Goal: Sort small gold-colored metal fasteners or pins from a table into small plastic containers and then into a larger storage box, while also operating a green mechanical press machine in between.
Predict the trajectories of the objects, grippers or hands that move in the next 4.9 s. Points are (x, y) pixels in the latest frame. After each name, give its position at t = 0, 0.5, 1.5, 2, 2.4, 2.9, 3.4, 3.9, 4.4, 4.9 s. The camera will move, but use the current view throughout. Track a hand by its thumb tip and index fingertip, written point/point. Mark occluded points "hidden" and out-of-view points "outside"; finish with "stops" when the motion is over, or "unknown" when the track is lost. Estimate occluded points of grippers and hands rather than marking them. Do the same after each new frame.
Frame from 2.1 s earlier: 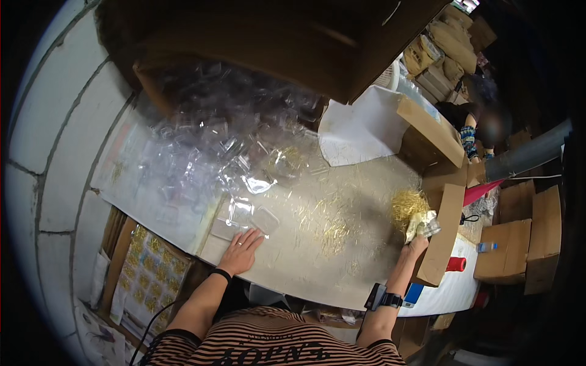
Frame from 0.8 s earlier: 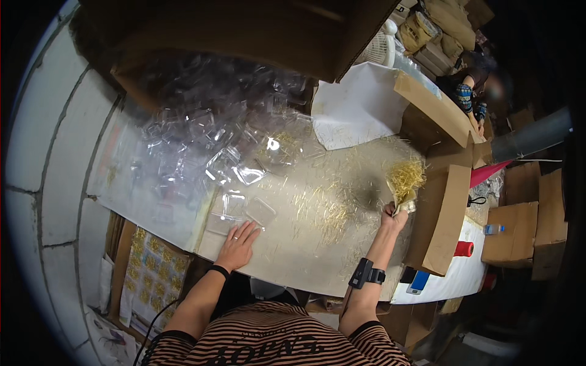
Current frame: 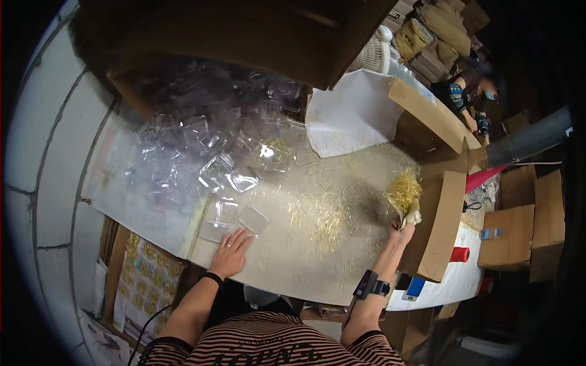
bag of gold pins: (405, 197) (407, 206) (409, 202) (407, 196) (416, 185) (404, 195) (420, 174) (420, 174) (420, 174) hidden
right hand: (409, 210)/(409, 210) (405, 218)/(404, 215) (406, 212)/(407, 209) (408, 203)/(410, 202) (418, 191)/(418, 191) (408, 197)/(408, 197) (392, 214)/(399, 212) (301, 352)/(303, 346) outside outside

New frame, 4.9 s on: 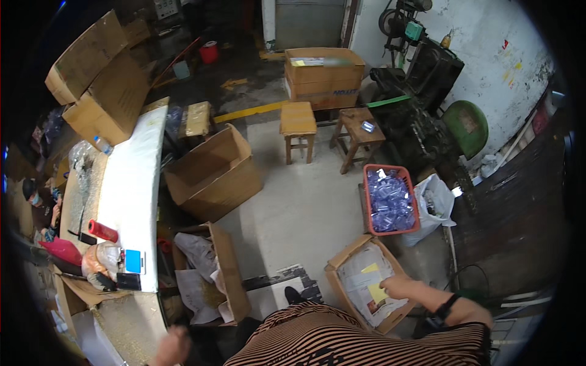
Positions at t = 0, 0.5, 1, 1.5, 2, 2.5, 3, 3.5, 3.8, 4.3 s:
clear plastic box for green clips: hidden hidden hidden hidden hidden (345, 111) (349, 110) (356, 110) (361, 110) (360, 105)
left hand: (192, 346)/(190, 339) (283, 217)/(286, 214) (309, 147)/(311, 152) (320, 111)/(321, 116) (335, 104)/(335, 108) (345, 113)/(345, 117) (347, 114)/(347, 122) (359, 115)/(360, 124) (362, 113)/(364, 121) (364, 114)/(364, 121)
right hand: (388, 292)/(382, 290) (327, 255)/(324, 255) (362, 201)/(361, 203) (365, 159)/(364, 160) (360, 136)/(363, 134) (363, 140)/(365, 141) (351, 127)/(350, 128) (367, 117)/(373, 111) (367, 118)/(369, 115) (362, 115)/(364, 114)

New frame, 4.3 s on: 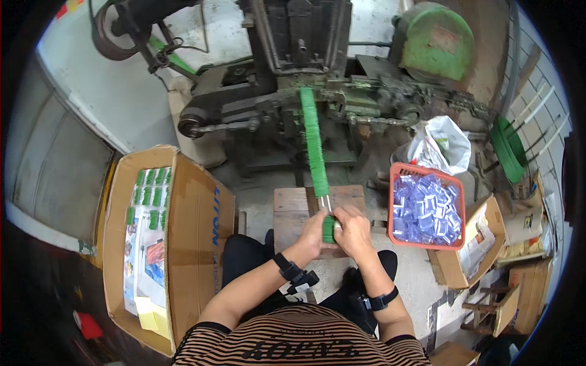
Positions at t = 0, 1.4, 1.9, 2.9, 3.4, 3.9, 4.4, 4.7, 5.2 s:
clear plastic box for green clips: (329, 229) (144, 217) stops
clear plastic box for green clips: hidden hidden hidden hidden (334, 247) (337, 230) (336, 230) (346, 274) (155, 232)
left hand: (325, 211)/(336, 216) (138, 215)/(139, 211) (178, 158)/(189, 159) (323, 233)/(328, 235) (318, 226)/(339, 230) (320, 217)/(336, 217) (331, 208)/(342, 217) (353, 254)/(357, 263) (158, 212)/(157, 222)
right hand: (340, 226)/(336, 217) (366, 215)/(367, 210) (363, 223)/(364, 215) (355, 231)/(357, 231) (352, 198)/(339, 175) (345, 214)/(340, 212) (343, 223)/(340, 216) (382, 243)/(377, 235) (357, 222)/(364, 220)

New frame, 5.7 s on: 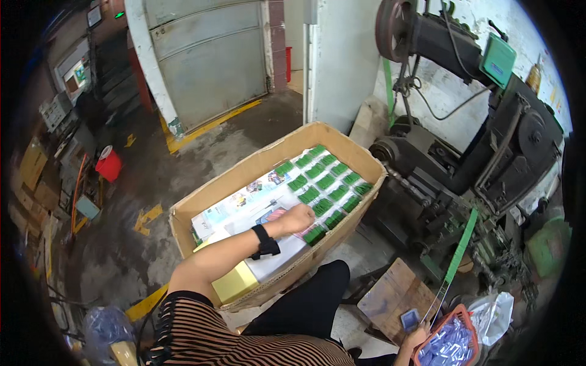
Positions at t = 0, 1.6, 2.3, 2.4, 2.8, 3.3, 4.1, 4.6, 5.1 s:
clear plastic box for green clips: hidden (419, 316) (400, 339) (396, 344) (336, 214) (297, 218) stops
clear plastic box for green clips: hidden hidden hidden hidden hidden hidden (460, 296) (392, 309) (411, 315)
left hand: (312, 221)/(311, 223) (417, 303)/(421, 317) (417, 327)/(411, 334) (416, 332)/(408, 339) (352, 201)/(339, 204) (297, 209)/(292, 213) (469, 268)/(463, 256) (405, 292)/(404, 301) (416, 298)/(421, 307)
right hand: (418, 323)/(421, 322) (433, 310)/(433, 303) (425, 333)/(427, 328) (429, 336)/(429, 333) (410, 328)/(413, 326) (416, 326)/(418, 325) (459, 304)/(457, 306) (455, 266)/(460, 247) (425, 314)/(424, 309)

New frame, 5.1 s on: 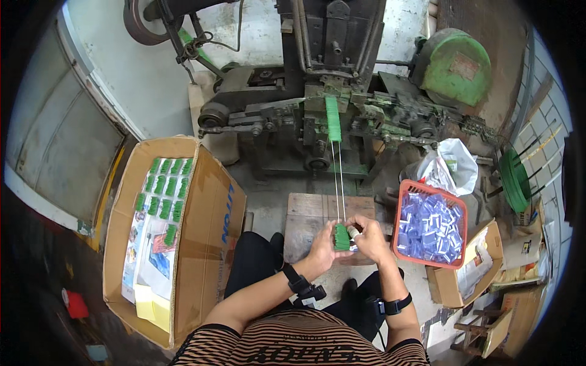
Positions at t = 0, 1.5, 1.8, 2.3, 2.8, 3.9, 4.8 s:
clear plastic box for green clips: (342, 238) (169, 229) (159, 232) stops
clear plastic box for green clips: hidden hidden hidden (384, 192) (307, 226) (351, 247) (138, 227)
left hand: (330, 221)/(346, 223) (157, 226)/(156, 222) (145, 195)/(144, 181) (339, 188)/(339, 171) (310, 216)/(315, 213) (347, 227)/(356, 236) (141, 210)/(142, 219)
right hand: (351, 229)/(347, 225) (369, 242)/(371, 238) (357, 245)/(358, 244) (388, 210)/(389, 211) (354, 145)/(342, 120) (362, 245)/(360, 237) (362, 238)/(369, 238)

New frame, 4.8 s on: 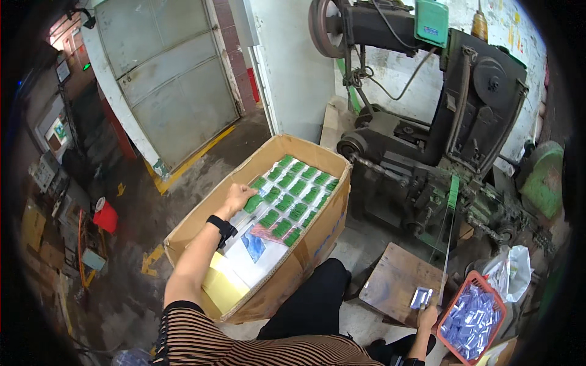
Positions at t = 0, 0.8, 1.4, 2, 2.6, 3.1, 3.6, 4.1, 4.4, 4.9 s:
clear plastic box for green clips: hidden hidden hidden (381, 291) (404, 311) (411, 314) (423, 302) (411, 321) (385, 300) (236, 195)
left hand: (260, 190)/(255, 198) (355, 194)/(360, 187) (442, 264)/(446, 250) (375, 269)/(382, 283) (407, 289)/(413, 303) (412, 292)/(418, 306) (420, 283)/(428, 291) (422, 305)/(421, 315) (406, 283)/(397, 290) (236, 184)/(232, 192)
right hand: (422, 306)/(426, 309) (420, 306)/(420, 305) (441, 277)/(443, 277) (457, 211)/(457, 191) (452, 239)/(452, 228) (445, 256)/(442, 252) (435, 293)/(435, 287) (448, 317)/(452, 307) (425, 314)/(431, 309) (427, 303)/(427, 303)

